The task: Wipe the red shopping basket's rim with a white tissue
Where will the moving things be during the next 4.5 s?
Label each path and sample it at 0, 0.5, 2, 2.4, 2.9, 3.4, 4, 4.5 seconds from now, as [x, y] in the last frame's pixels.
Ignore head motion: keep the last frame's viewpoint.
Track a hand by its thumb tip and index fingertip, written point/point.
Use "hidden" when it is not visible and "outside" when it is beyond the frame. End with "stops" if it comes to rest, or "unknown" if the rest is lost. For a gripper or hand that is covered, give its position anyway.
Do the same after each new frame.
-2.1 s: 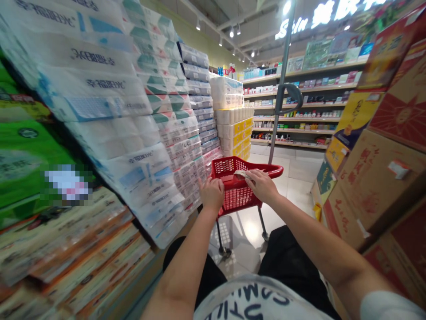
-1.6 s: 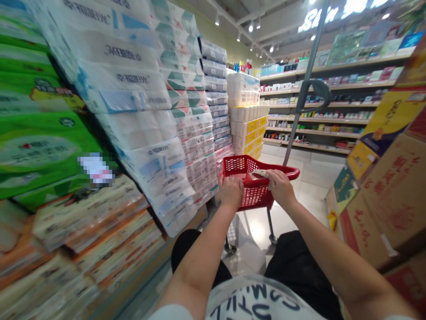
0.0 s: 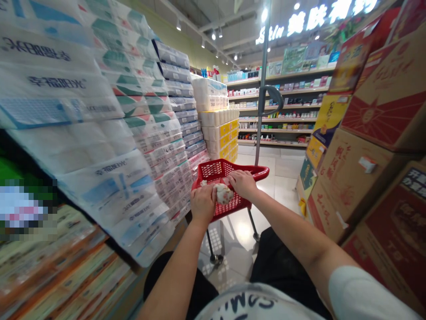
crumpled white tissue: [223, 193] [213, 186] [214, 202] [197, 206] [203, 205] [185, 196] [211, 191] [221, 191]
left hand: [217, 190]/[216, 185] [205, 186]/[207, 183] [210, 203]/[213, 190] [196, 206]/[199, 192] [201, 206]/[206, 192] [188, 197]/[192, 188] [211, 191]/[209, 184] [219, 195]/[220, 187]
right hand: [230, 176]/[227, 175] [228, 180]/[227, 177] stops

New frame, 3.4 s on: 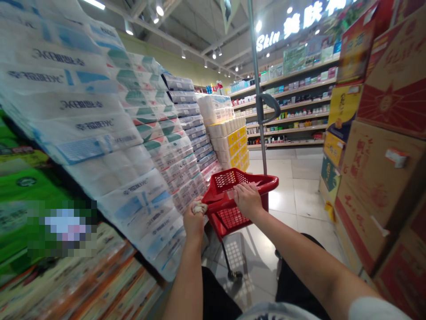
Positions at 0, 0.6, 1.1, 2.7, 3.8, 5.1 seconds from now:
crumpled white tissue: [199, 208] [223, 201] [233, 201] [230, 196] [231, 198] [230, 205]
left hand: [201, 208]/[204, 200] [222, 202]/[220, 194] [231, 205]/[231, 196] [229, 201]/[225, 194] [231, 201]/[227, 192] [229, 208]/[227, 197]

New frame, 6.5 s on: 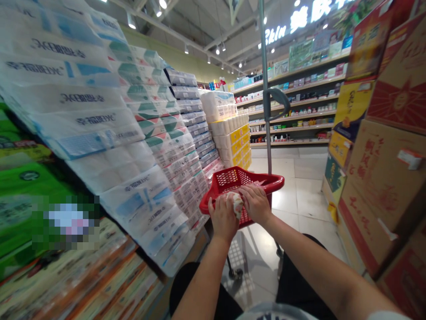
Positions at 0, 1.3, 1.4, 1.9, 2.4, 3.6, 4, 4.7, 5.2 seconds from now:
crumpled white tissue: [237, 204] [221, 203] [230, 202] [217, 202] [225, 198] [236, 199] [239, 182] [233, 191] [233, 189]
left hand: [236, 207]/[233, 195] [221, 206]/[218, 195] [229, 204]/[225, 193] [218, 203]/[215, 194] [228, 203]/[226, 190] [229, 203]/[228, 196] [227, 205]/[226, 197] stops
right hand: [244, 197]/[238, 190] [245, 203]/[243, 191] [241, 206]/[239, 193] [245, 209]/[237, 196] [229, 205]/[223, 192] [239, 204]/[231, 193] [241, 180]/[238, 176] [233, 189]/[231, 185] [232, 190]/[236, 191]

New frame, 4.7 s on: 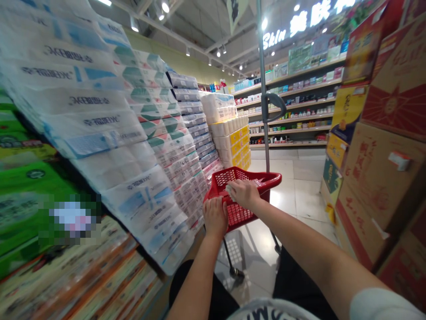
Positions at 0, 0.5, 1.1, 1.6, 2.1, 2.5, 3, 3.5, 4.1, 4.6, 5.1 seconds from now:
crumpled white tissue: [231, 190] [231, 189] [230, 188] [228, 193] [226, 197] [226, 199] [228, 194] [229, 193] [232, 200] [241, 208] [236, 208]
left hand: [225, 204]/[223, 197] [227, 206]/[225, 199] [226, 208]/[225, 200] [225, 210]/[223, 202] stops
right hand: [231, 188]/[229, 185] [230, 189]/[234, 191] [230, 191]/[233, 190] [230, 195]/[231, 194] [228, 194]/[231, 198] [230, 205]/[225, 199] [230, 202]/[224, 196] [231, 206]/[225, 199] [235, 214]/[229, 210] [242, 213]/[236, 211] [241, 210]/[233, 207]

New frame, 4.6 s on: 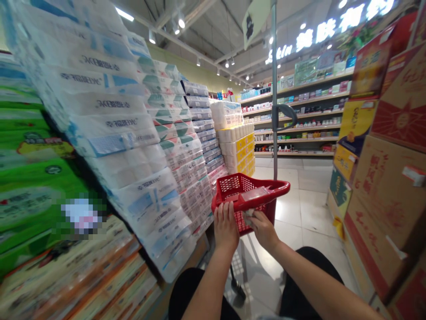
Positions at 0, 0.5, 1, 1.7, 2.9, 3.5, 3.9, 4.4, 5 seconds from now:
crumpled white tissue: [248, 214] [245, 214] [243, 215] [243, 212] [242, 207] [243, 213] [243, 211] stops
right hand: [250, 219]/[243, 217] [250, 216]/[241, 212] [247, 218]/[240, 213] [249, 212]/[241, 207] [246, 207]/[238, 199] [246, 218]/[239, 212] [249, 212]/[241, 206] [249, 212]/[241, 205] [252, 209]/[243, 203]

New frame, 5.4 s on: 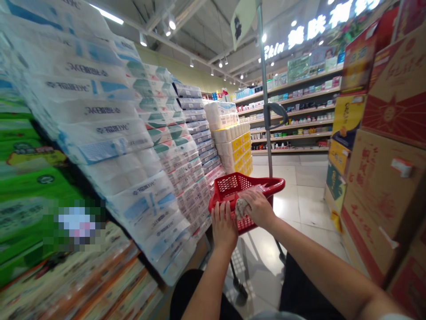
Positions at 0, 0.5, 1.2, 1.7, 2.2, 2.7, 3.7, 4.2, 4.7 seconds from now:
crumpled white tissue: [242, 207] [243, 208] [244, 205] [243, 198] [247, 193] [241, 196] [245, 196] [239, 201] hidden
left hand: [233, 216]/[229, 203] [233, 218]/[230, 204] [236, 220]/[232, 206] [232, 216]/[230, 204] [239, 219]/[233, 204] [226, 217]/[218, 204] [232, 217]/[225, 204] unknown
right hand: [246, 204]/[240, 196] [250, 206]/[244, 198] [252, 200]/[248, 197] [251, 195]/[250, 196] [255, 191]/[255, 191] [249, 193]/[246, 191] [234, 206]/[229, 204] [244, 212]/[227, 204] unknown

